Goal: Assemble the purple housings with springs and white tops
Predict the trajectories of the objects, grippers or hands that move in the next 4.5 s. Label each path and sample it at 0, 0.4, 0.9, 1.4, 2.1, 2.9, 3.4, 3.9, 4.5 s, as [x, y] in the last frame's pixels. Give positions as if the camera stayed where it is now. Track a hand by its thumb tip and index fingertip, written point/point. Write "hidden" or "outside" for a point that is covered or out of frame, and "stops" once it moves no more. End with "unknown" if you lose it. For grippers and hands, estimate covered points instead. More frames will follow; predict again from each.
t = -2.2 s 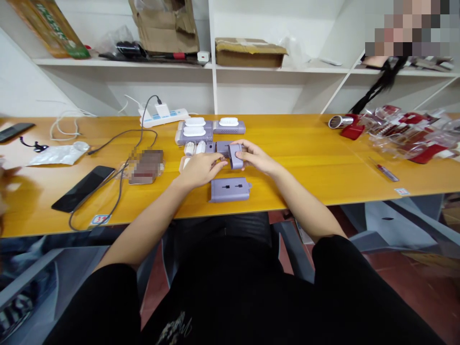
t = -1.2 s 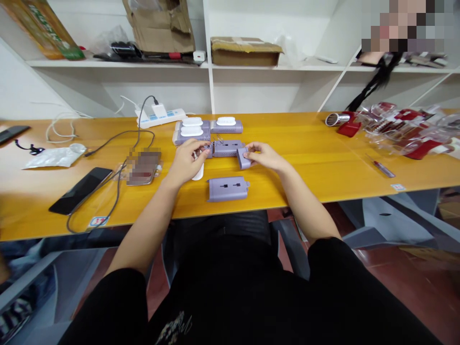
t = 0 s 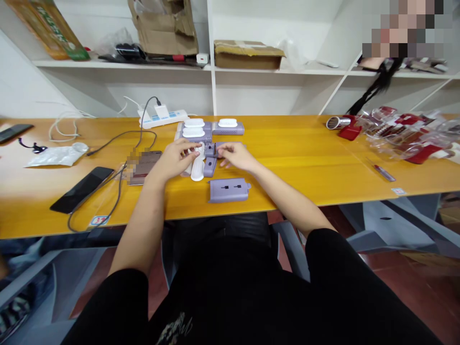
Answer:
metal spring: [198, 151] [203, 156] [206, 160] [205, 158] [200, 157] [203, 154] [206, 152] [183, 144] [190, 152]
purple slotted housing: [229, 190] [229, 190] [229, 190] [229, 190] [229, 190] [228, 168] [234, 158] [246, 165] [235, 164]
left hand: [200, 153]/[202, 148] [201, 161]/[204, 157] [202, 164]/[204, 161] [199, 163]/[202, 158] [205, 164]/[207, 152] [219, 168]/[218, 155] [209, 152]/[207, 147] [184, 142]/[181, 139] [189, 148]/[189, 145]
right hand: [214, 152]/[214, 151] [208, 160]/[206, 152] [209, 169]/[209, 161] [218, 160]/[221, 159] [230, 183]/[226, 171] [235, 182]/[223, 157] [247, 163]/[240, 149] [251, 161]/[255, 152] [240, 166]/[247, 155]

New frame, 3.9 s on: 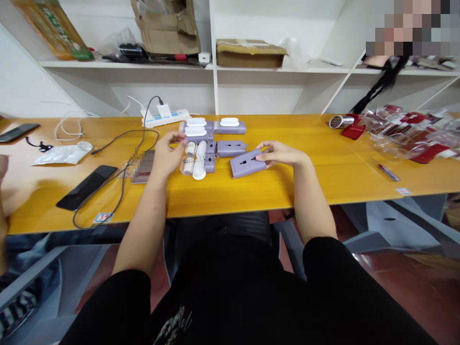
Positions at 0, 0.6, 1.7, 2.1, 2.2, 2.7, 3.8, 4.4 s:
metal spring: [185, 143] [192, 151] [194, 157] stops
purple slotted housing: [248, 164] [237, 163] [231, 162] stops
purple slotted housing: [230, 129] [230, 129] [230, 129] [230, 129] [230, 129] [229, 128] [256, 135] [240, 143]
white oval brush top: [230, 122] [230, 122] [230, 122] [230, 122] [230, 122] [229, 120] [260, 130] [242, 136]
translucent pink cover: [216, 127] [216, 127] [216, 127] [216, 127] [216, 127] [217, 126] [245, 130] [219, 142]
purple end cap: [244, 127] [244, 127] [244, 127] [244, 127] [244, 127] [243, 125] [270, 137] [262, 139]
left hand: [186, 141]/[184, 138] [191, 147]/[191, 144] [198, 179]/[195, 148] [199, 179]/[197, 150] [199, 167]/[193, 145] [191, 150]/[187, 143] [197, 155]/[192, 138] [215, 162]/[205, 132]
right hand: [252, 160]/[257, 152] [242, 165]/[249, 154] [239, 161]/[242, 156] [234, 166]/[236, 155] [237, 154]/[238, 146] [236, 135]/[237, 118] [257, 144]/[265, 133] [248, 155]/[249, 134]

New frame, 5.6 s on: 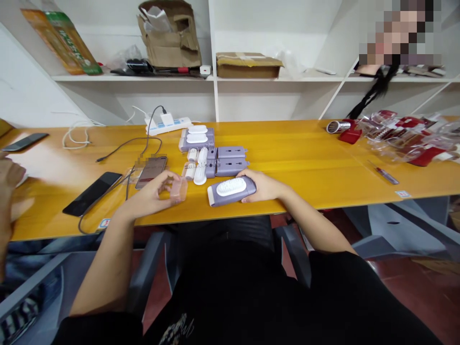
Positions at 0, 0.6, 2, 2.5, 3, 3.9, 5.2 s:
purple slotted housing: [231, 193] [229, 194] [225, 165] [225, 169] [225, 169] [225, 171] [240, 193]
white oval brush top: [231, 187] [229, 189] [225, 163] [226, 168] [225, 169] [225, 172] [240, 193]
small white roller: [211, 196] [208, 198] [200, 165] [200, 170] [199, 169] [199, 172] [215, 187]
purple end cap: [252, 186] [249, 187] [248, 164] [249, 168] [249, 169] [248, 170] [260, 191]
left hand: [183, 199]/[180, 182] [187, 204]/[182, 194] [202, 170]/[198, 155] [202, 162]/[197, 158] [204, 166]/[198, 158] [200, 165]/[197, 161] [226, 193]/[215, 184]
right hand: [241, 203]/[236, 180] [238, 205]/[232, 181] [231, 182]/[229, 152] [233, 184]/[231, 154] [233, 183]/[231, 154] [232, 186]/[229, 156] [218, 187]/[215, 183]

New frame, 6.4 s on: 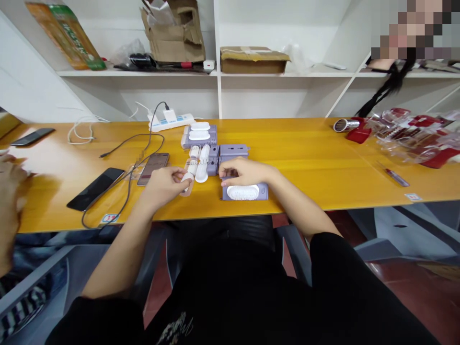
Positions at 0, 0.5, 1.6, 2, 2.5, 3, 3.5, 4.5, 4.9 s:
white oval brush top: [242, 192] [242, 192] [242, 192] [243, 193] [222, 183] [203, 196] [202, 192] stops
purple end cap: [264, 192] [264, 192] [266, 197] [267, 203] [266, 196] [266, 196] [266, 196] [262, 187] [265, 189]
left hand: [190, 180]/[187, 176] [188, 177]/[185, 176] [234, 208]/[230, 183] [233, 208]/[230, 185] [217, 201]/[211, 180] [186, 197]/[188, 185] [195, 200]/[188, 166] [236, 202]/[239, 177] [236, 202]/[243, 177]
right hand: [222, 186]/[224, 180] [223, 186]/[225, 180] [227, 184]/[228, 184] [239, 199]/[237, 194] [224, 186]/[215, 184] [207, 192]/[197, 203] [213, 181]/[202, 179] [259, 192]/[254, 176] [260, 195]/[258, 176]

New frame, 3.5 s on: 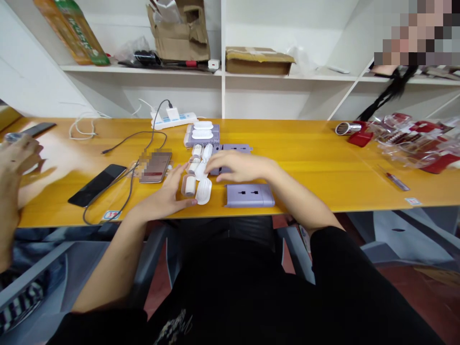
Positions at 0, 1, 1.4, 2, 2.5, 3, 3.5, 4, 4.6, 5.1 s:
purple slotted housing: [247, 196] [247, 191] [249, 192] [250, 193] [249, 192] [250, 192] [248, 189] [246, 187] stops
purple end cap: [270, 196] [266, 188] [269, 190] [270, 191] [270, 190] [276, 187] [296, 176] [298, 174] [288, 178] [268, 175]
metal spring: hidden hidden hidden hidden hidden hidden [272, 177] [273, 170] [262, 175] [241, 178]
left hand: [198, 199]/[191, 165] [238, 203]/[241, 177] [237, 202]/[245, 178] [237, 204]/[244, 180] [234, 203]/[241, 178] [235, 203]/[240, 177] [240, 204]/[240, 178] [241, 197]/[241, 175] [208, 202]/[213, 190] [217, 195]/[214, 173]
right hand: [216, 181]/[206, 179] [262, 193]/[256, 177] [263, 196]/[260, 177] [264, 197]/[259, 180] [264, 193]/[254, 179] [269, 189]/[261, 175] [292, 175]/[288, 165] [296, 172]/[293, 163] [284, 175]/[280, 165] [264, 172]/[259, 163]

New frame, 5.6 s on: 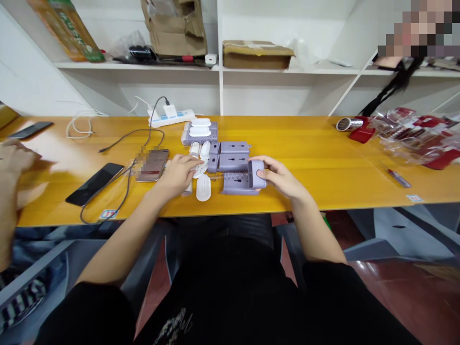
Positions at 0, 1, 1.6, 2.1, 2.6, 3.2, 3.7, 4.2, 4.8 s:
purple end cap: [257, 173] [263, 174] [261, 173] [261, 173] [261, 175] [258, 176] [254, 179] [260, 170] [226, 174]
metal spring: [229, 177] [235, 177] [234, 177] [233, 177] [234, 177] [237, 177] [239, 180] [202, 168] [191, 166]
left hand: [194, 170]/[204, 166] [196, 160]/[200, 159] [202, 161]/[204, 154] [199, 168]/[202, 169] [203, 167]/[204, 167] [235, 183]/[236, 169] [240, 179]/[233, 189] [207, 176]/[203, 182] [190, 174]/[190, 170]
right hand: [253, 173]/[248, 163] [260, 173]/[254, 162] [258, 172]/[253, 161] [258, 173]/[253, 161] [258, 173]/[254, 162] [255, 175]/[250, 163] [253, 187]/[249, 164] [257, 179]/[257, 158] [221, 179]/[224, 165]

